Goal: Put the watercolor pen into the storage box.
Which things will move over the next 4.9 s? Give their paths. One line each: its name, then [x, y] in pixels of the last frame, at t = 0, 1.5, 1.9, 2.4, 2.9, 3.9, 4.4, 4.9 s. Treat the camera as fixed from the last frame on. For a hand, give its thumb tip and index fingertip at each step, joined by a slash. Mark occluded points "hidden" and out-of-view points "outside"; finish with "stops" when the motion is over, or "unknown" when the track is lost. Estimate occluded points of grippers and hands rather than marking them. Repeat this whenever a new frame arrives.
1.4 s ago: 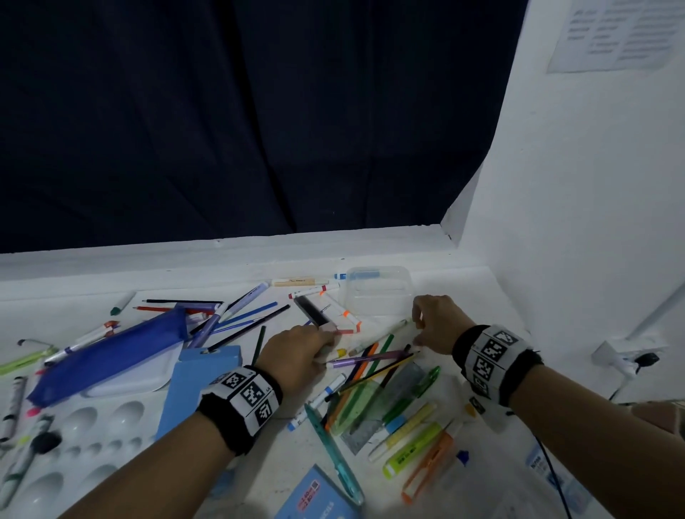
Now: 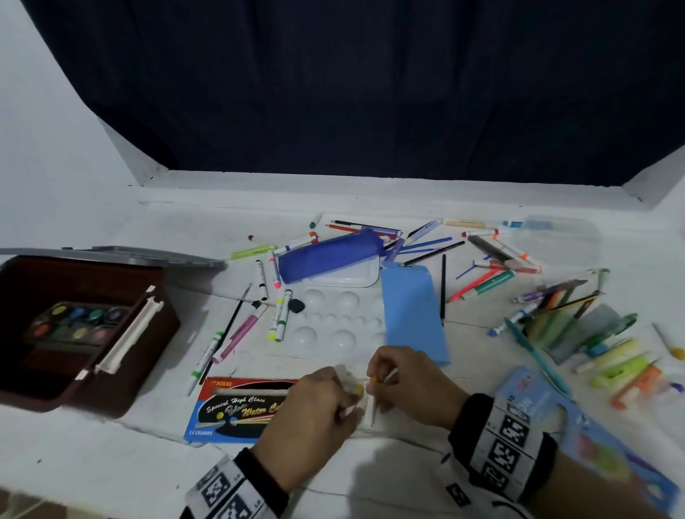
yellow-capped white paint tube: [351, 385] [357, 404] [361, 410] stops
black-capped white paint tube: [257, 309] [257, 309] [257, 309] [253, 311] [256, 304] [233, 253] [241, 270] [339, 381]
red-capped white paint tube: hidden hidden hidden hidden hidden hidden [352, 230] [389, 379]
dark blue pencil case: [331, 258] [331, 258] [331, 258] [331, 258] [319, 258] [316, 273] stops
left hand: [363, 412]/[355, 418] [358, 416]/[356, 378] [345, 386]/[346, 383] [247, 311]/[240, 313] [253, 302]/[244, 298] [234, 260]/[237, 258] [241, 282]/[243, 277] [346, 393]/[343, 365]
right hand: [366, 387]/[374, 379] [358, 414]/[369, 396] [356, 419]/[366, 394] [337, 391]/[348, 366] [350, 264]/[332, 239] [332, 233]/[328, 233] [350, 232]/[356, 232] [385, 379]/[392, 371]

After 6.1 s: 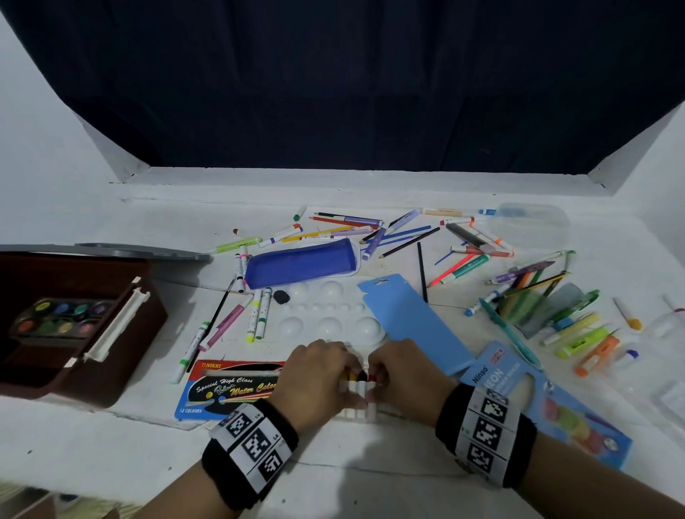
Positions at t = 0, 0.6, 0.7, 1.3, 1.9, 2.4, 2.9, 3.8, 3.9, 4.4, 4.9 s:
brown-capped white paint tube: [240, 231] [240, 231] [240, 231] hidden hidden [250, 212] [283, 242] [370, 371] [370, 373] [374, 390] [383, 393]
orange-capped white paint tube: [291, 228] [291, 228] [291, 228] [291, 228] [299, 218] [308, 207] [369, 242] [397, 372] [397, 377] [392, 390] [393, 393]
left hand: [371, 399]/[361, 363] [321, 332]/[320, 336] [301, 304]/[300, 311] [250, 229]/[246, 223] [250, 237]/[248, 234] [250, 222]/[256, 214] [288, 246]/[277, 223] [390, 388]/[382, 371] stops
right hand: [369, 387]/[382, 384] [354, 341]/[365, 341] [350, 315]/[356, 316] [306, 218]/[302, 221] [303, 226]/[300, 229] [304, 209]/[304, 212] [364, 251]/[365, 255] [396, 368]/[395, 359] [396, 372]/[396, 362] [399, 389]/[388, 380] [399, 387]/[394, 375]

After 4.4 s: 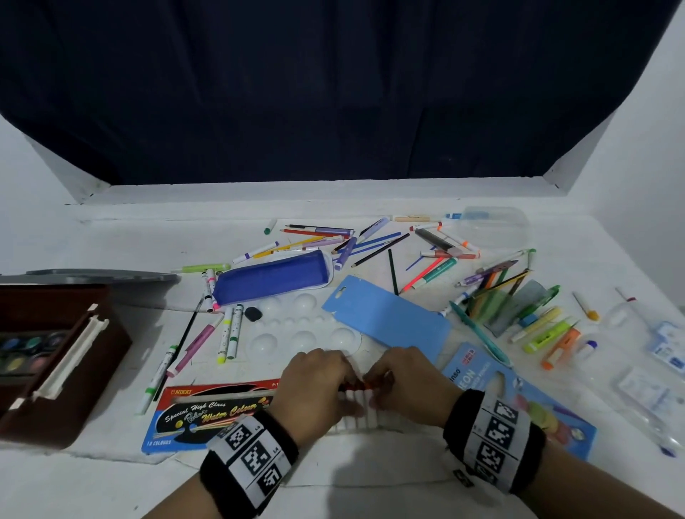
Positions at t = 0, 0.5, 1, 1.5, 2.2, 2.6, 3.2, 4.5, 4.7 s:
violet-capped white paint tube: [584, 350] [584, 350] [584, 350] [584, 350] [584, 350] [589, 350] [587, 356] [511, 309] [452, 328]
amber-capped white paint tube: [585, 306] [585, 306] [585, 306] [585, 306] [603, 292] [621, 314] [615, 320] [576, 303] [544, 327]
left hand: [368, 403]/[356, 378] [368, 402]/[356, 376] [467, 339]/[455, 341] [610, 339]/[587, 338] [606, 345]/[592, 334] [601, 342]/[609, 339] [589, 361]/[598, 346] [522, 307]/[523, 285] [459, 326]/[460, 307]
right hand: [375, 398]/[364, 390] [375, 397]/[369, 385] [524, 339]/[527, 338] [600, 296]/[591, 293] [597, 304]/[592, 295] [614, 328]/[608, 318] [616, 340]/[606, 322] [588, 318]/[575, 301] [554, 329]/[545, 330]

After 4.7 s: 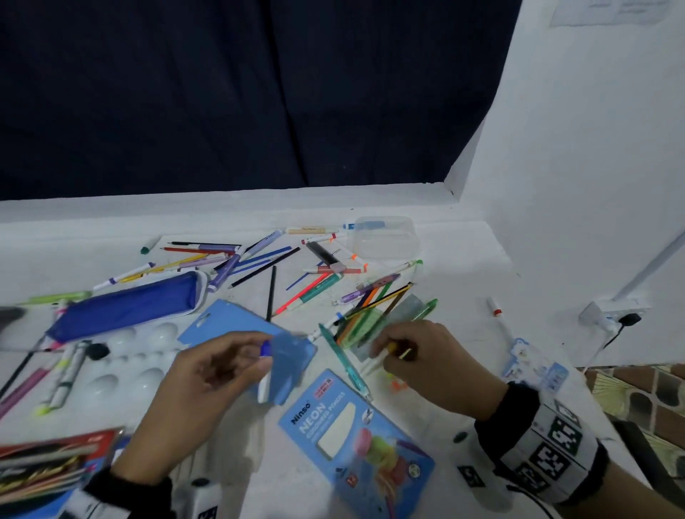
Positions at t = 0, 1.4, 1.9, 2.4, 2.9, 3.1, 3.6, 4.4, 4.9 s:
violet-capped white paint tube: [264, 370] [212, 450] [214, 452] [215, 453] [213, 455] [217, 450] stops
amber-capped white paint tube: [378, 358] [226, 439] [222, 452] [228, 452] [223, 454] [222, 454] hidden hidden hidden
left hand: [267, 369]/[272, 346] [209, 461]/[211, 419] [207, 461]/[209, 421] [209, 460]/[215, 421] [208, 457]/[215, 421] [205, 462]/[212, 432] [241, 426]/[227, 421] [327, 351]/[332, 343] [317, 351]/[307, 354]
right hand: [388, 359]/[376, 363] [213, 456]/[215, 426] [209, 457]/[204, 437] [207, 463]/[212, 429] [200, 470]/[210, 443] [204, 461]/[213, 449] [348, 349]/[341, 351] [418, 274]/[414, 280] [405, 281]/[409, 268]

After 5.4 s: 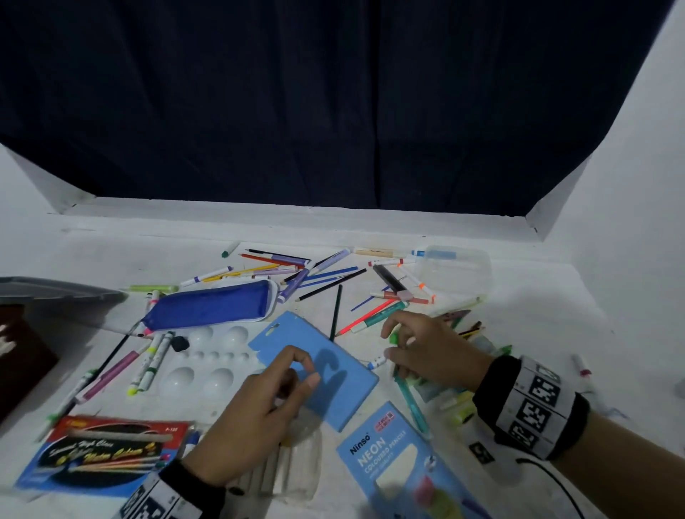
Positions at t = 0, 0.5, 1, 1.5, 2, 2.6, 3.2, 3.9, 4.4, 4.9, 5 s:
light-green-capped white paint tube: [393, 348] [297, 441] [302, 463] [307, 461] [307, 461] [307, 461] [307, 461] [307, 461] [307, 461] hidden hidden
dark-green-capped white paint tube: [230, 249] [230, 249] [230, 249] [230, 249] [227, 246] [231, 244] [255, 391] [304, 450] [295, 471] hidden hidden
left hand: [316, 380]/[314, 377] [205, 479]/[224, 435] [208, 476]/[227, 431] [201, 394]/[208, 376] [221, 250]/[226, 243] [216, 246]/[222, 248] [253, 388]/[259, 391] [309, 447]/[315, 424] [240, 438]/[245, 413] [86, 511]/[119, 424] [77, 513]/[111, 425]
right hand: [387, 350]/[388, 340] [278, 438]/[291, 422] [267, 481]/[291, 437] [265, 369]/[279, 359] [264, 309]/[278, 311] [279, 304]/[280, 313] [307, 428]/[307, 411] [321, 467]/[316, 426] [286, 445]/[291, 421] [216, 469]/[243, 431] [208, 469]/[237, 431]

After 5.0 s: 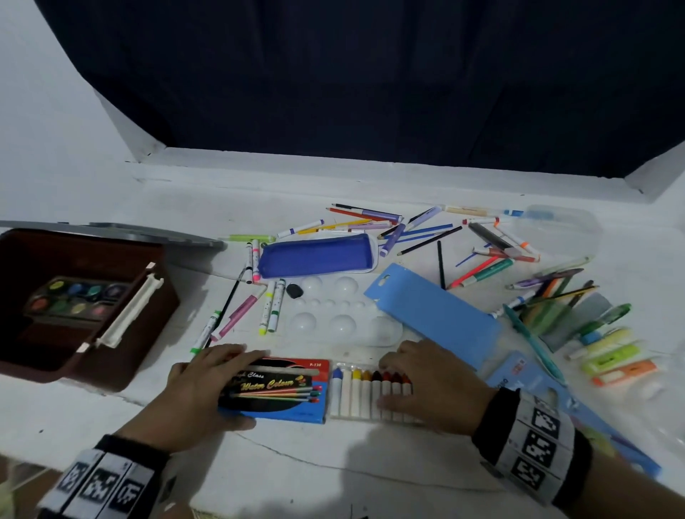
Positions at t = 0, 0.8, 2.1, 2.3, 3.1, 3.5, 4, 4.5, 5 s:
Water Colour cardboard box: [262, 388] [262, 402] [256, 411] [259, 413] [322, 415] [311, 417] [220, 326] outside outside
clear plastic paint tube tray: [385, 396] [367, 407] [354, 407] [381, 405] hidden hidden hidden hidden hidden
left hand: [253, 431]/[272, 357] [239, 437]/[266, 362] [320, 452]/[313, 365] [257, 395]/[243, 358] [258, 414]/[271, 386] [246, 415]/[264, 395] [67, 318]/[98, 293] outside outside
right hand: [372, 398]/[380, 368] [351, 434]/[348, 381] [323, 430]/[334, 378] [377, 382]/[389, 347] [355, 424]/[362, 361] [343, 454]/[343, 387] [246, 381]/[262, 308] outside/[60, 296] [8, 353]/[71, 326]

